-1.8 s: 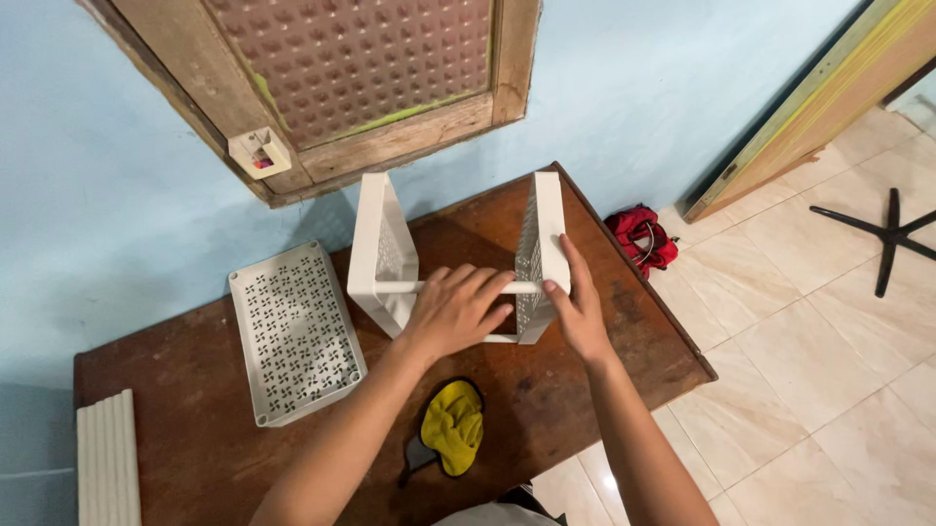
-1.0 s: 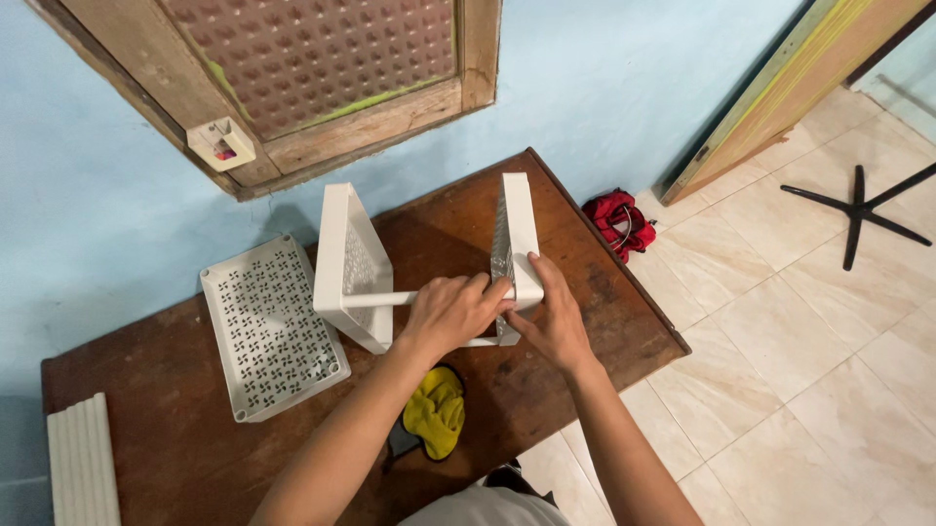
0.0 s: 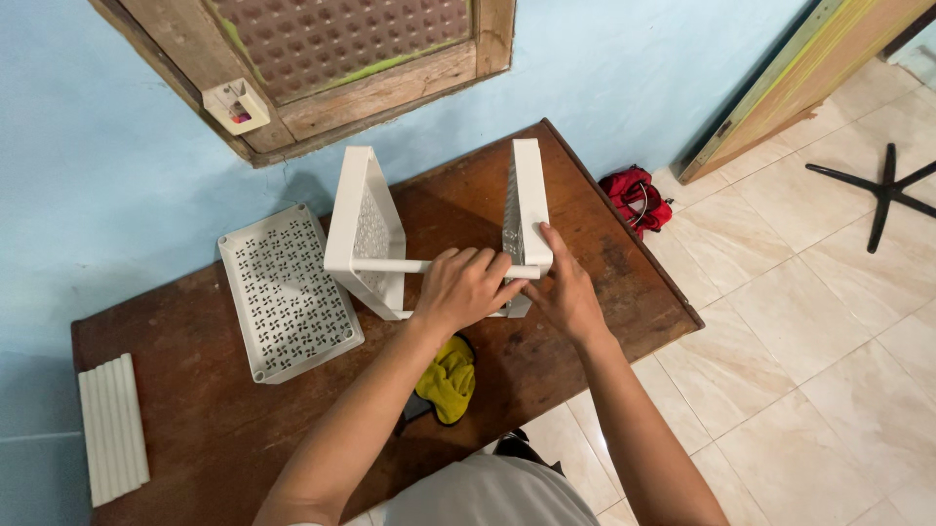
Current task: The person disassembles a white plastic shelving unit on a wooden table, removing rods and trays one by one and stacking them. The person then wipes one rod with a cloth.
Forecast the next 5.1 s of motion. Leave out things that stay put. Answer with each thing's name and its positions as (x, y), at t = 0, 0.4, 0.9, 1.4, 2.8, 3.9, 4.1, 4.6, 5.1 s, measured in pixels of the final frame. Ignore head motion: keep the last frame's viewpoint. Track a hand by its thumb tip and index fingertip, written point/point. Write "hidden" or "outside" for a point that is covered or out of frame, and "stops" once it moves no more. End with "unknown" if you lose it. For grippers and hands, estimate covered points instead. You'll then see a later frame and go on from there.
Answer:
white perforated plastic tray: (526, 222) (546, 253) stops
white perforated plastic tray: (364, 231) (364, 231) (359, 240) (366, 246) (379, 254) (379, 254) (379, 254) (379, 254) (365, 230)
white plastic rod: (446, 267) (437, 272) (446, 282) (463, 291) (179, 390) (138, 412) stops
white plastic rod: (409, 314) (409, 314) (409, 314) (409, 314) (409, 314) (409, 314) (409, 314) (409, 314) (448, 316)
left hand: (522, 283)/(496, 269) (439, 279)/(435, 254) (351, 293)/(331, 242) (363, 302)/(336, 256) (177, 447)/(173, 439) (105, 481)/(98, 456) (101, 484)/(98, 460) (258, 411)/(265, 393) (390, 307)/(359, 279)
right hand: (520, 286)/(545, 223) (501, 308)/(513, 243) (356, 289)/(356, 269) (360, 297)/(386, 282) (197, 424)/(200, 427) (126, 422)/(153, 413) (140, 427)/(161, 415) (339, 383)/(341, 378) (519, 313)/(561, 287)

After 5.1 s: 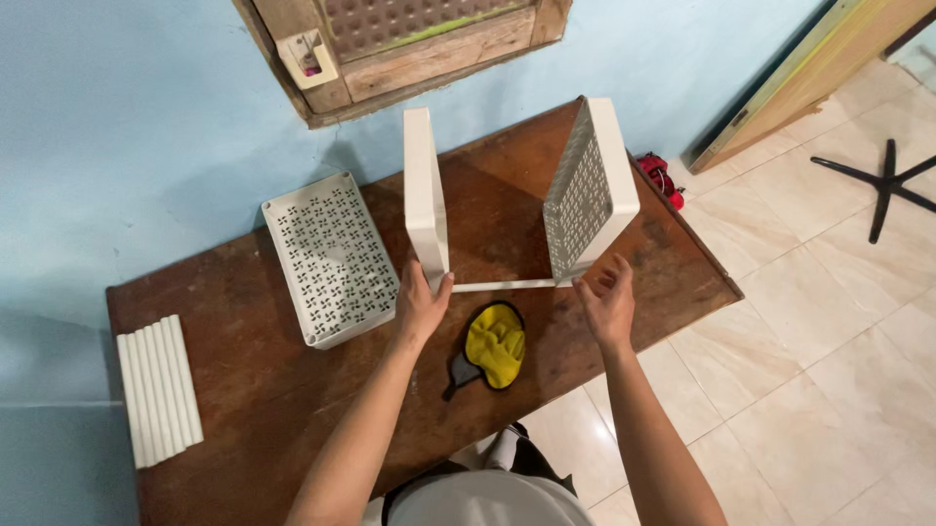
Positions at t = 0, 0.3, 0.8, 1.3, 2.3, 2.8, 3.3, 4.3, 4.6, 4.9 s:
white perforated plastic tray: (589, 193) (590, 188) (571, 203) (567, 211) (582, 199) (588, 209) (604, 210) (350, 246) (286, 260) (309, 264)
white perforated plastic tray: (426, 197) (431, 191) (429, 209) (428, 219) (424, 211) stops
left hand: (448, 275)/(416, 248) (451, 259)/(428, 247) (437, 204)/(415, 185) (438, 201)/(412, 178) (575, 283)/(551, 274) (566, 292)/(530, 284) (565, 291)/(555, 259) (335, 346)/(298, 305) (277, 359)/(243, 315) (282, 340)/(256, 305)
right hand: (577, 280)/(618, 254) (581, 259)/(601, 236) (579, 210)/(595, 192) (572, 205)/(589, 184) (582, 287)/(582, 242) (592, 292)/(598, 248) (638, 261)/(648, 239) (436, 328)/(430, 284) (366, 343)/(346, 327) (378, 339)/(343, 331)

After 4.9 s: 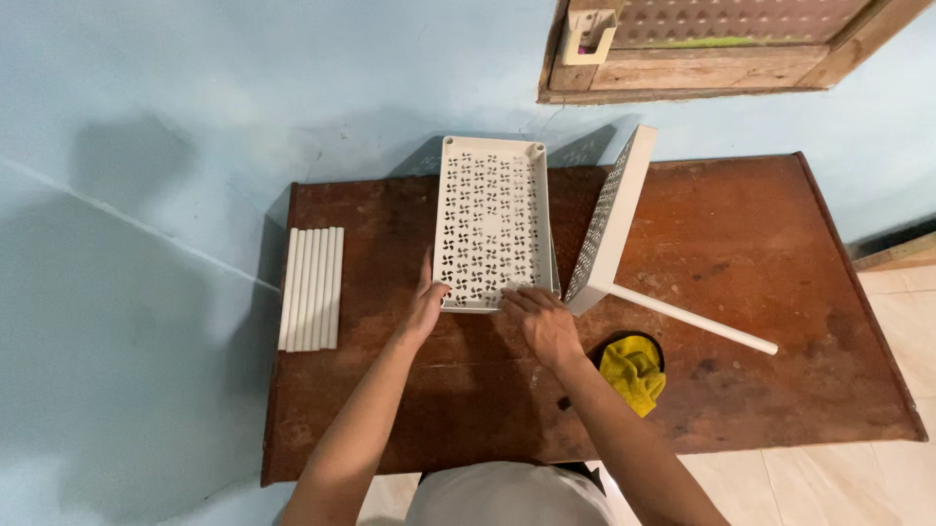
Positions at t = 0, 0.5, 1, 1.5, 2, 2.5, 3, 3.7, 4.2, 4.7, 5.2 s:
white perforated plastic tray: (493, 224) (498, 214) (493, 218) (450, 223) (429, 226) (417, 223) (404, 219) stops
white perforated plastic tray: (611, 219) (611, 219) (611, 219) (611, 219) (611, 219) (611, 219) (611, 219) (611, 211) (596, 215) (572, 218) (545, 211)
white perforated plastic tray: (497, 234) (497, 234) (494, 228) (452, 232) (431, 234) (418, 231) (422, 232) (431, 233) stops
white plastic rod: (692, 319) (692, 319) (692, 319) (692, 319) (692, 319) (692, 319) (692, 319) (683, 318) (696, 299) (712, 322) (631, 297)
left hand: (446, 285)/(430, 243) (455, 267)/(443, 240) (450, 279)/(442, 247) (408, 284)/(405, 253) (380, 281)/(378, 258) (369, 269)/(367, 258) (434, 282)/(433, 250) (611, 298)/(625, 259) (609, 305)/(620, 263) (587, 293)/(580, 263) (532, 312)/(498, 284)
right hand: (533, 317)/(502, 297) (532, 303)/(515, 286) (521, 299)/(507, 281) (469, 308)/(467, 289) (468, 267)/(475, 250) (463, 261)/(462, 255) (482, 293)/(490, 259) (625, 308)/(623, 283) (620, 303)/(623, 283) (641, 297)/(650, 292) (611, 292)/(608, 280)

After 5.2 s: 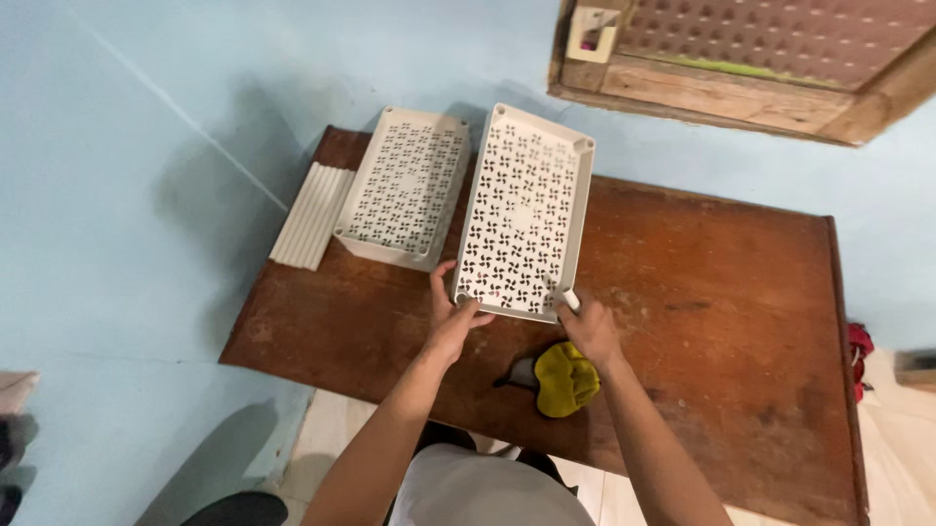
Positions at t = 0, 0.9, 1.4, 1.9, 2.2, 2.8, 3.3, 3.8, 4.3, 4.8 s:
white perforated plastic tray: (524, 213) (396, 194) stops
white plastic rod: (582, 317) (449, 293) (426, 289) (501, 299) (511, 323) (527, 329) (460, 308) (382, 310) (389, 259) (422, 288)
yellow and gray cloth: (560, 378) (560, 378) (560, 378) (552, 370) (559, 366) (570, 295) (511, 282) (456, 281) (449, 280) (464, 283)
left hand: (476, 298)/(455, 265) (340, 246)/(340, 215) (401, 300)/(415, 278) (485, 322)/(492, 327) (498, 343)/(511, 334) (498, 351)/(500, 339) (434, 332)/(439, 318) (382, 323)/(386, 308) (357, 293)/(374, 282) (389, 314)/(394, 326)
right hand: (558, 303)/(563, 293) (419, 260)/(430, 252) (432, 258)/(431, 253) (530, 367)/(568, 334) (556, 386)/(572, 351) (556, 314)/(567, 285) (494, 298)/(501, 269) (429, 299)/(438, 276) (475, 274)/(477, 251) (478, 288)/(468, 268)

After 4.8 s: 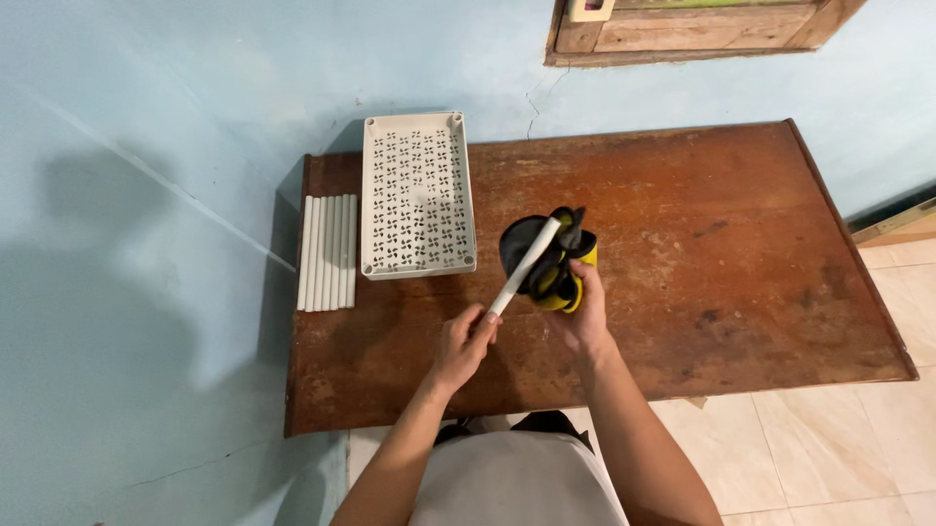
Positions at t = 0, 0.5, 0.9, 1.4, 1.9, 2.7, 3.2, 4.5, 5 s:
white plastic rod: (518, 278) (472, 250) (480, 257) (557, 270) (571, 278) (597, 329) (631, 341) (481, 309) (466, 304)
yellow and gray cloth: (548, 262) (517, 295) (520, 321) (554, 283) (565, 307) (888, 262) (725, 337) (570, 276) (566, 275)
left hand: (491, 314)/(495, 325) (502, 300)/(498, 299) (501, 300)/(506, 300) (525, 322)/(531, 337) (543, 335)/(541, 328) (579, 368)/(568, 367) (624, 361)/(610, 342) (522, 294)/(513, 283) (496, 292)/(490, 282)
right hand: (576, 260)/(551, 245) (543, 275)/(536, 270) (519, 331)/(518, 300) (552, 282)/(564, 251) (561, 294)/(572, 270) (865, 234)/(883, 221) (686, 329)/(692, 301) (558, 269)/(558, 256) (563, 265)/(573, 253)

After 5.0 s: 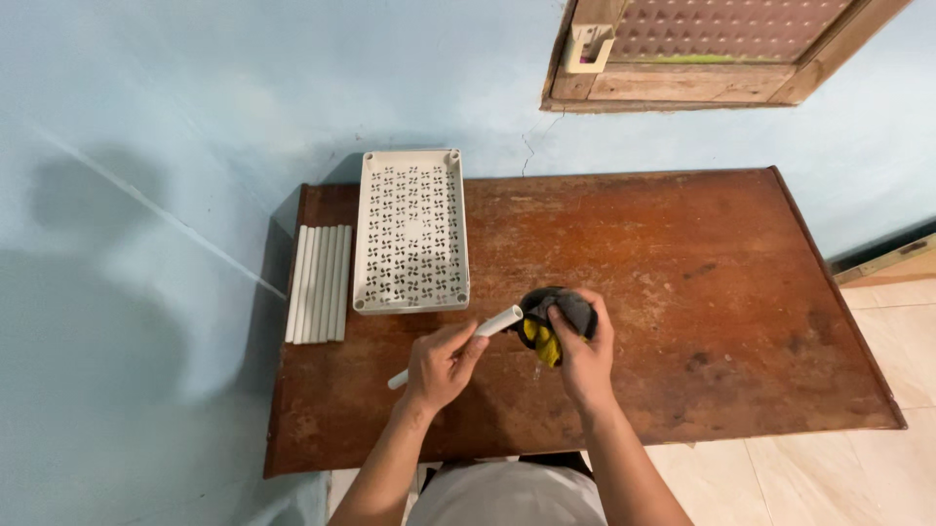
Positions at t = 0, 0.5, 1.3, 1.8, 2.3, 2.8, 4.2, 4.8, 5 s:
white plastic rod: (456, 346) (475, 362) (422, 374) (455, 325) (470, 332) (459, 344) (456, 361) (505, 374) (520, 380)
yellow and gray cloth: (554, 321) (523, 338) (512, 323) (540, 327) (528, 330) (488, 358) (566, 368) (620, 368) (631, 381)
left hand: (486, 335)/(480, 325) (480, 354)/(484, 373) (480, 358)/(469, 350) (471, 332)/(474, 336) (502, 337)/(484, 340) (471, 317)/(471, 308) (513, 346)/(505, 322) (566, 350)/(553, 341) (590, 352)/(573, 338)
right hand: (552, 309)/(561, 298) (509, 339)/(510, 324) (507, 329)/(510, 308) (569, 310)/(544, 305) (568, 313)/(559, 296) (494, 378)/(496, 326) (542, 329)/(549, 312) (594, 331)/(598, 319) (609, 331)/(607, 332)

